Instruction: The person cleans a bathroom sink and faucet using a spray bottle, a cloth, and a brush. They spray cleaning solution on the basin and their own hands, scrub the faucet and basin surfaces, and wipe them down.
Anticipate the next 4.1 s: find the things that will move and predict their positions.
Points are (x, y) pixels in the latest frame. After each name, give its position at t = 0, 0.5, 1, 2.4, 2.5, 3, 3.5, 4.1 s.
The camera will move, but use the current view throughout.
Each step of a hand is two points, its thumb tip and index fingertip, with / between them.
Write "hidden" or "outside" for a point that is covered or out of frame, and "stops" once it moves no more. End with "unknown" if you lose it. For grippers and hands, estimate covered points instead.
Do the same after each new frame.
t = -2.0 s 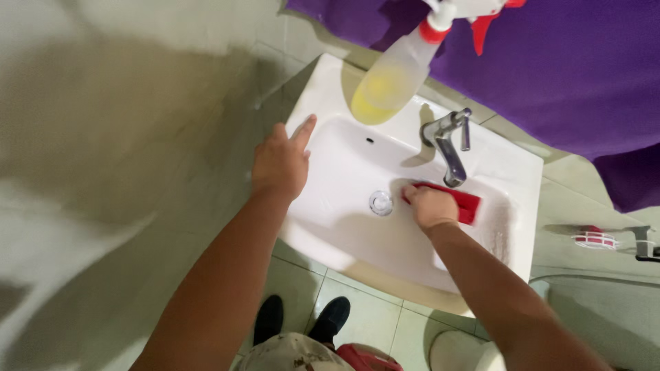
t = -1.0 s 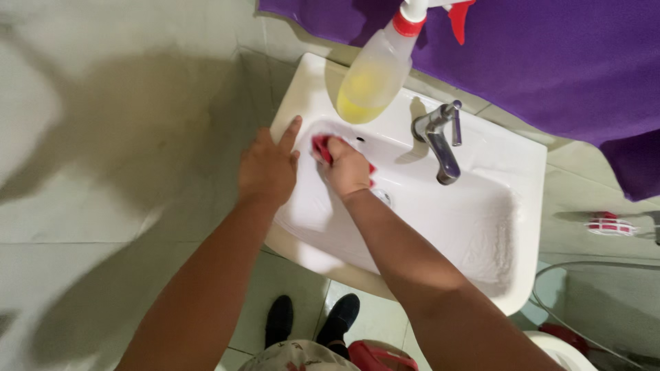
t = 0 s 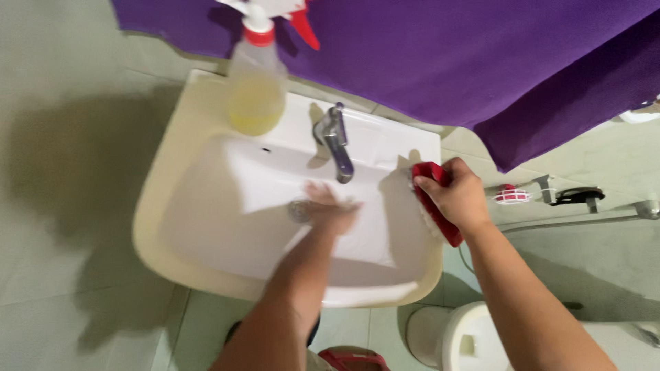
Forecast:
red scrub brush: (435, 202) (429, 198) (440, 197) (406, 208) (423, 204) (396, 201) (345, 234) (440, 234)
left hand: (362, 204)/(331, 182) (413, 248)/(400, 203) (366, 228)/(349, 200) (281, 211)/(292, 186) (277, 211)/(290, 186) (275, 226)/(282, 187) (291, 233)/(288, 190) (394, 257)/(388, 210)
right hand: (418, 180)/(441, 178) (416, 175)/(437, 171) (406, 200)/(433, 188) (372, 198)/(374, 198) (384, 194)/(389, 193) (359, 199)/(365, 194) (316, 232)/(330, 235) (424, 213)/(442, 221)

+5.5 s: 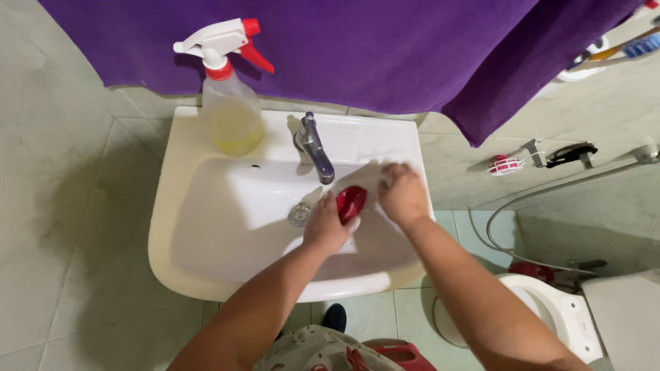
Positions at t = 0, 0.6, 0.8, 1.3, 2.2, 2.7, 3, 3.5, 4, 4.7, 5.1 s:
red scrub brush: (345, 208) (350, 189) (315, 195) (322, 194) (358, 247) (363, 251) (347, 216) (291, 219) (185, 154) (275, 59) (562, 118)
spray bottle with yellow liquid: (231, 105) (231, 105) (231, 105) (231, 105) (231, 105) (231, 105) (231, 105) (231, 105) (222, 96) (319, 140) (528, 219)
left hand: (355, 217)/(334, 192) (357, 191)/(351, 185) (326, 178)/(324, 186) (326, 190)/(327, 187) (369, 243)/(359, 236) (379, 249)/(364, 241) (364, 210)/(351, 200) (300, 198)/(298, 194) (186, 136)/(181, 133) (295, 80)/(276, 61) (575, 146)/(551, 113)
right hand: (381, 187)/(386, 172) (392, 188)/(377, 145) (392, 186)/(375, 143) (392, 189)/(374, 146) (377, 185)/(380, 151) (378, 184)/(380, 151) (380, 182)/(381, 153) (278, 146)/(280, 112) (180, 50)/(213, 45) (331, 58)/(341, 85) (592, 154)/(591, 173)

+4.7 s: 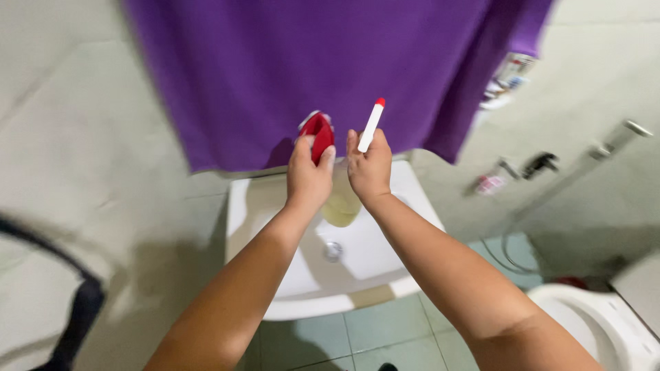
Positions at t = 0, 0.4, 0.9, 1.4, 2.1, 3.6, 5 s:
red scrub brush: (318, 139) (484, 134) outside outside outside outside outside
spray bottle with yellow liquid: (351, 180) (504, 196) outside outside outside outside outside
left hand: (332, 148)/(318, 140) (496, 146)/(478, 133) outside outside outside outside outside
right hand: (350, 132)/(358, 145) (508, 148)/(514, 159) outside outside outside outside outside

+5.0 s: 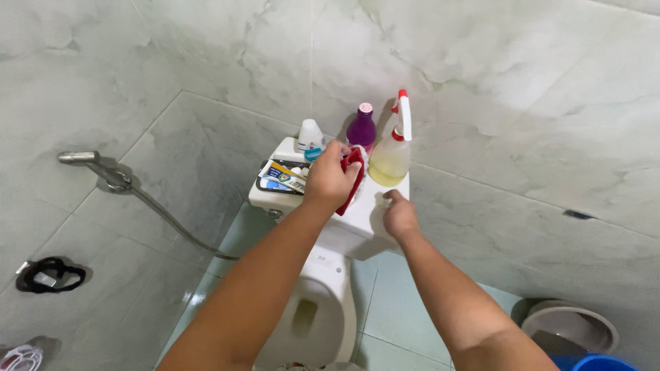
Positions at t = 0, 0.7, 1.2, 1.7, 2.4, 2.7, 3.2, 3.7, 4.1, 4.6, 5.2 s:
red scrub brush: (352, 179) (301, 167) (148, 228) outside outside outside outside outside outside outside outside
white soap bar: (383, 209) (359, 147) (209, 192) outside outside outside outside outside outside outside outside
left hand: (359, 164)/(346, 152) (299, 139)/(279, 131) (129, 199)/(102, 197) outside outside outside outside outside outside outside outside
right hand: (390, 211)/(385, 198) (393, 124)/(373, 127) (235, 152)/(209, 163) outside outside outside outside outside outside outside outside

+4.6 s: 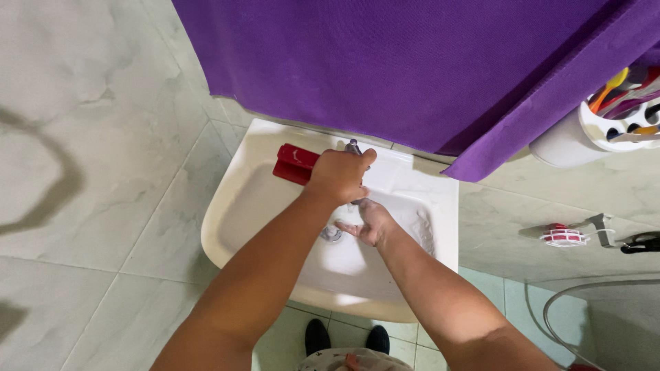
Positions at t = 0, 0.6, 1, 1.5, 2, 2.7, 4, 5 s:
red scrub brush: (306, 167) (293, 180) (315, 220) (371, 234) (405, 185) (415, 189) (304, 203) (361, 212)
white soap bar: (348, 214) (348, 212) (395, 178) stops
left hand: (363, 192)/(366, 162) (357, 193)/(358, 166) (341, 188)/(336, 174) (390, 204)/(380, 190) (407, 156)/(386, 150) (376, 214)/(390, 187) (256, 185)/(258, 150) (250, 167)/(259, 139)
right hand: (360, 199)/(351, 198) (355, 197)/(353, 196) (407, 169)/(407, 168) (401, 196)/(393, 177) (395, 207)/(421, 184) (409, 191)/(424, 163) (301, 211)/(309, 203) (361, 218)/(357, 215)

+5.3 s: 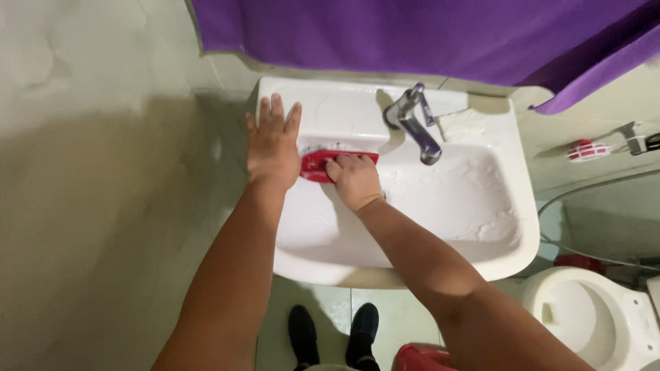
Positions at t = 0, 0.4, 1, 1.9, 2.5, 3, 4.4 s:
red scrub brush: (335, 165) (332, 115) (309, 106) (291, 89) (284, 115) (285, 156) (405, 200)
left hand: (283, 144)/(296, 104) (281, 145)/(292, 102) (302, 141)/(268, 97) (289, 162)/(266, 126) (281, 182)/(255, 147) (272, 198)/(264, 152) (280, 173)/(278, 131)
right hand: (336, 175)/(331, 168) (322, 121)/(333, 108) (294, 112)/(318, 96) (282, 100)/(299, 88) (273, 122)/(290, 116) (267, 150)/(291, 148) (397, 206)/(401, 199)

